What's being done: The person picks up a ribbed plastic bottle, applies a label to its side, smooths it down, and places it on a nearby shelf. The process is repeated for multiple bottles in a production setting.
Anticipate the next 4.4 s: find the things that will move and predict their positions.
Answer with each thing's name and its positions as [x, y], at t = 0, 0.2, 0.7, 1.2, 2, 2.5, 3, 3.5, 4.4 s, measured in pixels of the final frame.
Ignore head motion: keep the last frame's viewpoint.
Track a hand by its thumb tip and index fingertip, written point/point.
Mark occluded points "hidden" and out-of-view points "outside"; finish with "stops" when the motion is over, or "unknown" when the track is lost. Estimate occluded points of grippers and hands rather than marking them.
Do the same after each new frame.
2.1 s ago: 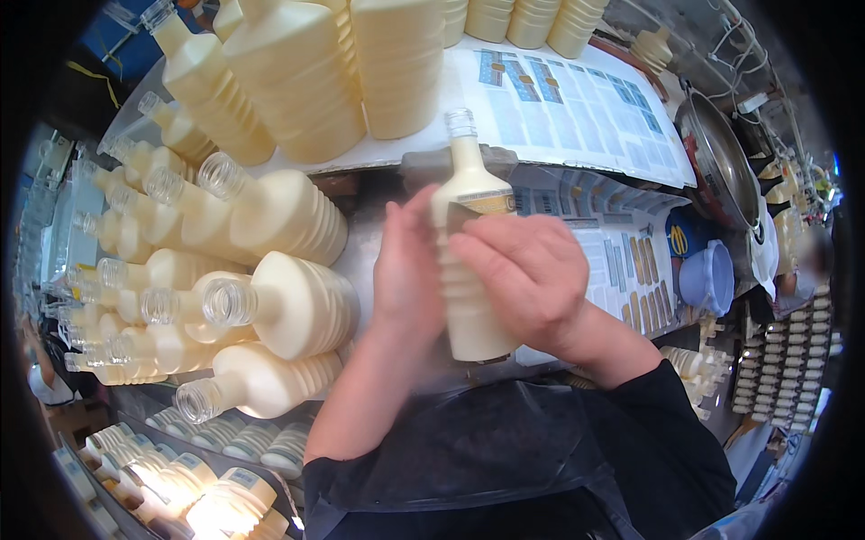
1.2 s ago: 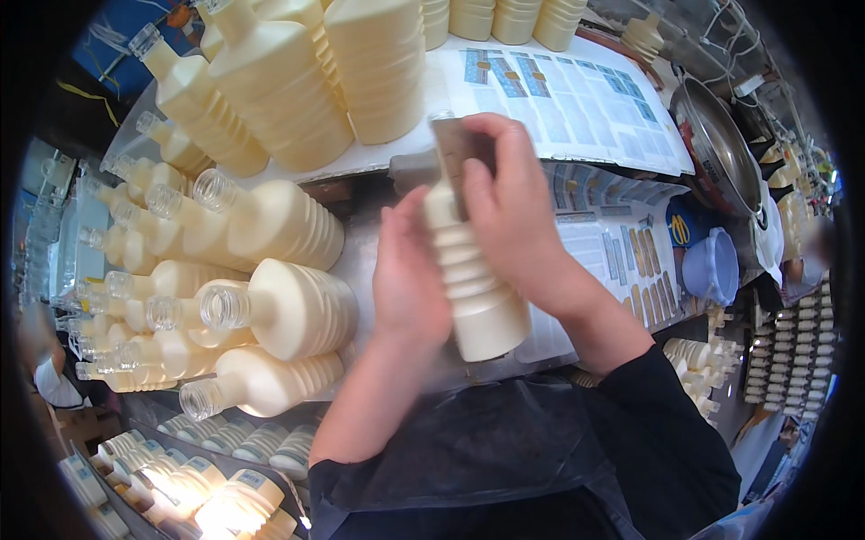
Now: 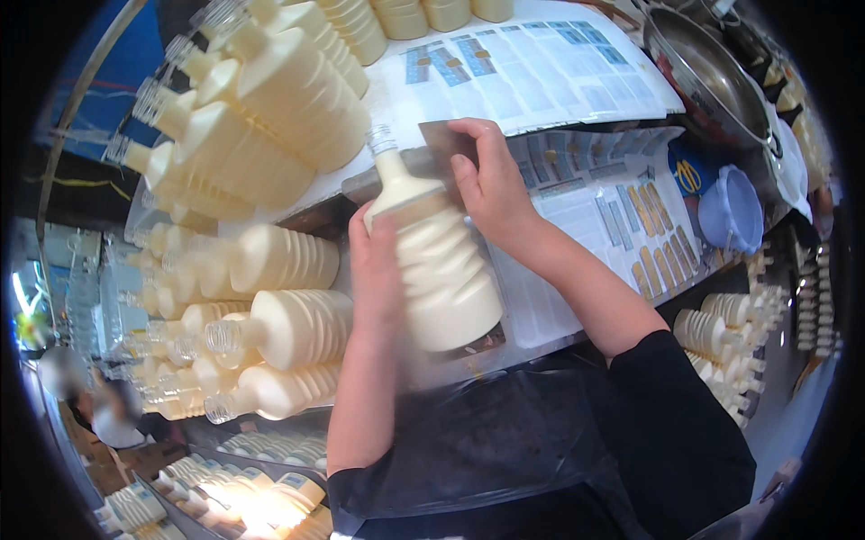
brown flat scraper: [446, 151] [466, 145] [464, 252] [470, 251] [490, 239] [463, 153] [434, 153] [409, 150] [444, 148]
left hand: [381, 214]/[385, 201] [360, 223]/[379, 206] [385, 206]/[378, 202] [380, 203]/[383, 204] [366, 213]/[391, 203] [380, 241]/[362, 214] [453, 276]/[391, 228] [471, 296]/[398, 244] [463, 273]/[379, 216]
right hand: [458, 161]/[456, 124] [474, 150]/[476, 112] [411, 195]/[431, 212] [412, 203]/[434, 212] [425, 191]/[423, 206] [462, 139]/[449, 130] [441, 155]/[441, 117] [424, 153]/[414, 115] [459, 158]/[457, 115]

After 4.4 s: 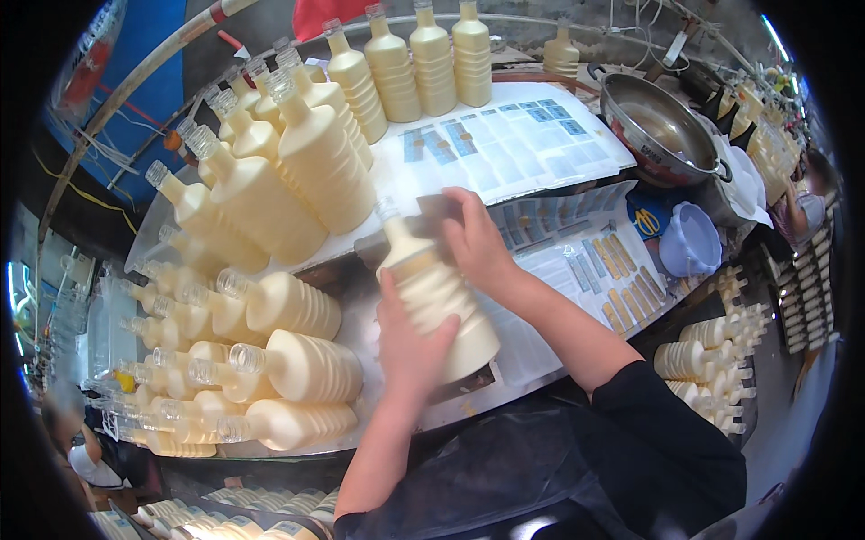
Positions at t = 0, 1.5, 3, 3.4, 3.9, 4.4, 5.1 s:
brown flat scraper: [437, 215] [535, 247] hidden [514, 371] stops
wide blue label with gold emblem: [461, 139] [502, 159] [454, 352] [449, 352] stops
left hand: [454, 319]/[381, 272] [450, 356]/[386, 315] [425, 342]/[386, 321] [422, 352]/[387, 326] [421, 351]/[388, 326] [419, 354]/[387, 326] [413, 357]/[385, 326]
right hand: [449, 223]/[446, 187] [522, 200]/[510, 181] [503, 345]/[494, 342] [466, 334]/[455, 324] [466, 338]/[455, 326] [466, 334]/[455, 325] [471, 332]/[458, 325]

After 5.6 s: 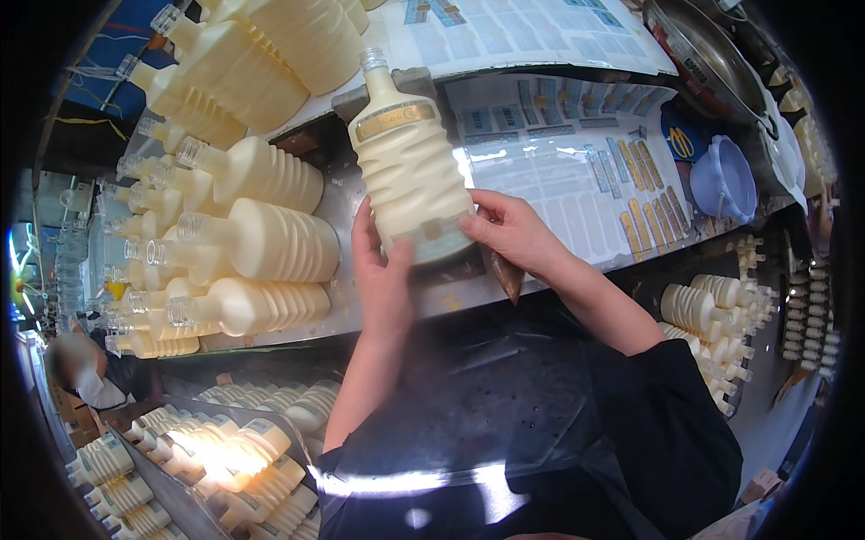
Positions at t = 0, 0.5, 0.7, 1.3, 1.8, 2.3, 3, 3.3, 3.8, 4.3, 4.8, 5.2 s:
brown flat scraper: [507, 274] [506, 274] [505, 274] [479, 220] [480, 234] [507, 220] [497, 269] [493, 217] [448, 238] [454, 238] [460, 239] [475, 238]
wide blue label with gold emblem: [432, 234] [433, 233] [433, 233] [432, 235] [428, 238] [434, 232] [439, 232] [436, 232] [434, 238] [450, 228] [428, 239] [433, 234]
right hand: [459, 221]/[451, 203] [459, 221]/[450, 202] [458, 220]/[448, 204] [481, 217]/[472, 190] [488, 226]/[490, 201] [512, 178]/[495, 180] [468, 211]/[451, 204] [499, 197]/[484, 192] [479, 256]/[462, 240] [440, 311]/[420, 300] [467, 234]/[468, 205] [482, 226]/[489, 203]

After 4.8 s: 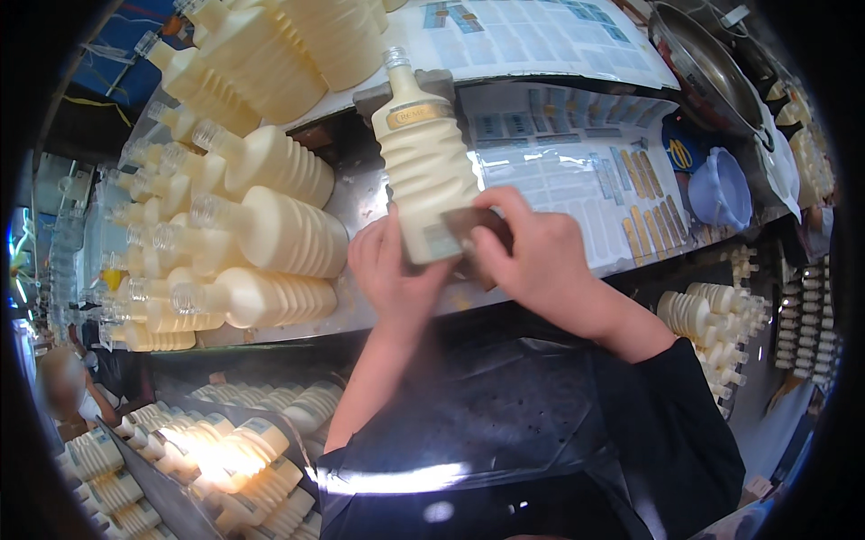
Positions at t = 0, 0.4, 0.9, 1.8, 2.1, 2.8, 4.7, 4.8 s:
cream ribbed bottle with gold label: [427, 169] [425, 168] [420, 172] [431, 168] [430, 166] [427, 178] [108, 467] [110, 471]
brown flat scraper: [476, 236] [488, 238] [471, 256] [469, 254] [491, 241] [500, 232] [510, 123] [510, 128]
left hand: [445, 253]/[398, 205] [427, 228]/[387, 202] [399, 227]/[382, 202] [440, 250]/[404, 202] [445, 252]/[406, 203] [406, 124]/[388, 111] [69, 464]/[84, 480] [72, 468]/[88, 485]
right hand: [483, 232]/[486, 204] [495, 226]/[501, 205] [482, 247]/[483, 223] [478, 235]/[477, 213] [500, 220]/[499, 203] [506, 215]/[501, 199] [531, 102]/[520, 99] [522, 106]/[510, 104]

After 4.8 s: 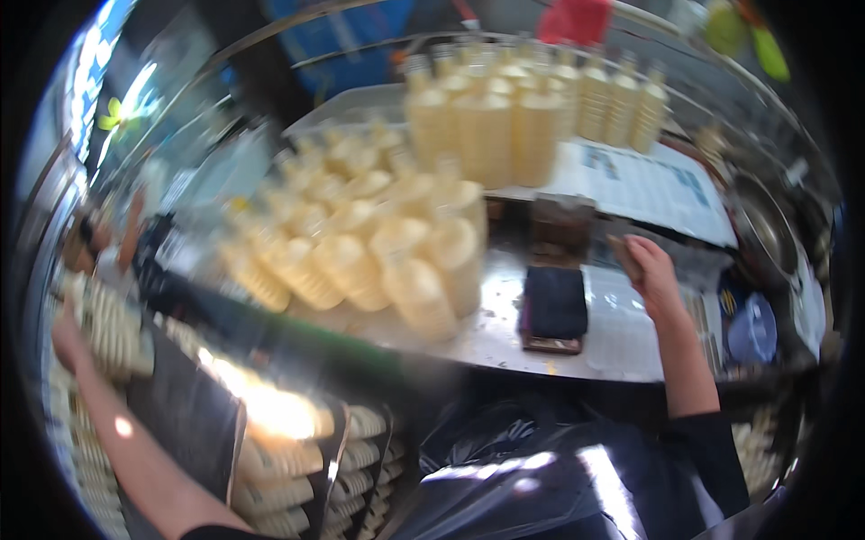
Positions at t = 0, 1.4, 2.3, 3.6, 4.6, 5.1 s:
brown flat scraper: [624, 256] [642, 316] [645, 327] hidden hidden hidden
cream ribbed bottle: [535, 135] [572, 130] [562, 272] [553, 267] [559, 265] [561, 264]
left hand: [73, 285]/[72, 314] [571, 66]/[562, 74] [579, 287]/[539, 239] [556, 289]/[525, 243] stops
right hand: [638, 242]/[629, 240] [643, 299]/[633, 291] [638, 285]/[633, 273] [677, 386]/[682, 372] [678, 394]/[681, 365] [662, 363]/[665, 341]

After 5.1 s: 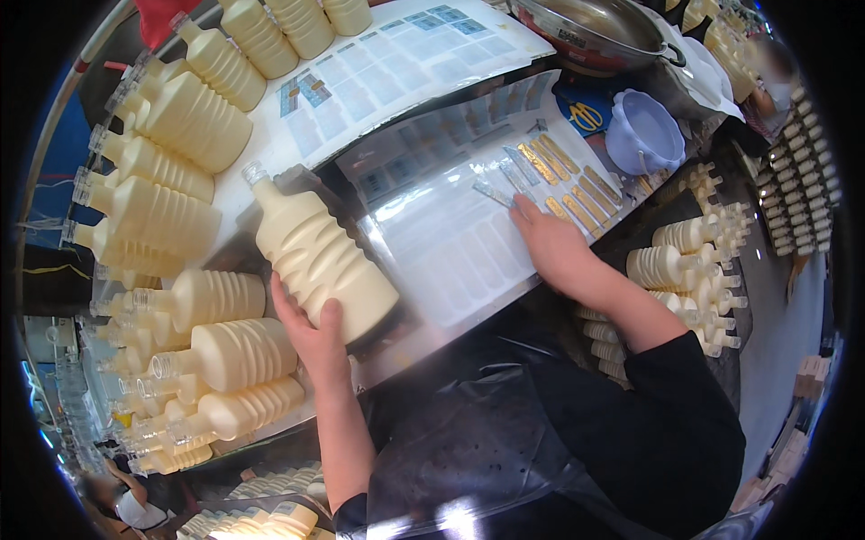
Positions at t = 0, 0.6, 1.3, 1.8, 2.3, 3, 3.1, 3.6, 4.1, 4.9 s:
brown flat scraper: hidden hidden hidden [485, 345] [426, 308] [376, 259] [376, 259] [375, 257] [389, 236] [385, 240]
narrow blue-grey label strip: [492, 194] [478, 236] [495, 281] [413, 294] [304, 275] [289, 233] [291, 233] [300, 228] stops
left hand: [333, 296]/[276, 272] [331, 296]/[277, 270] [402, 327]/[388, 315] [419, 301]/[407, 286] [299, 280]/[297, 270] [268, 247]/[264, 241] [267, 244]/[264, 237] [275, 239]/[271, 235] stops
right hand: [534, 238]/[520, 212] [526, 254]/[507, 229] [521, 303]/[520, 289] [436, 282]/[419, 289] [334, 276]/[335, 273] [313, 217]/[323, 217] [314, 216]/[323, 217] [317, 214]/[324, 213] [326, 189]/[329, 189] [319, 198]/[324, 196]

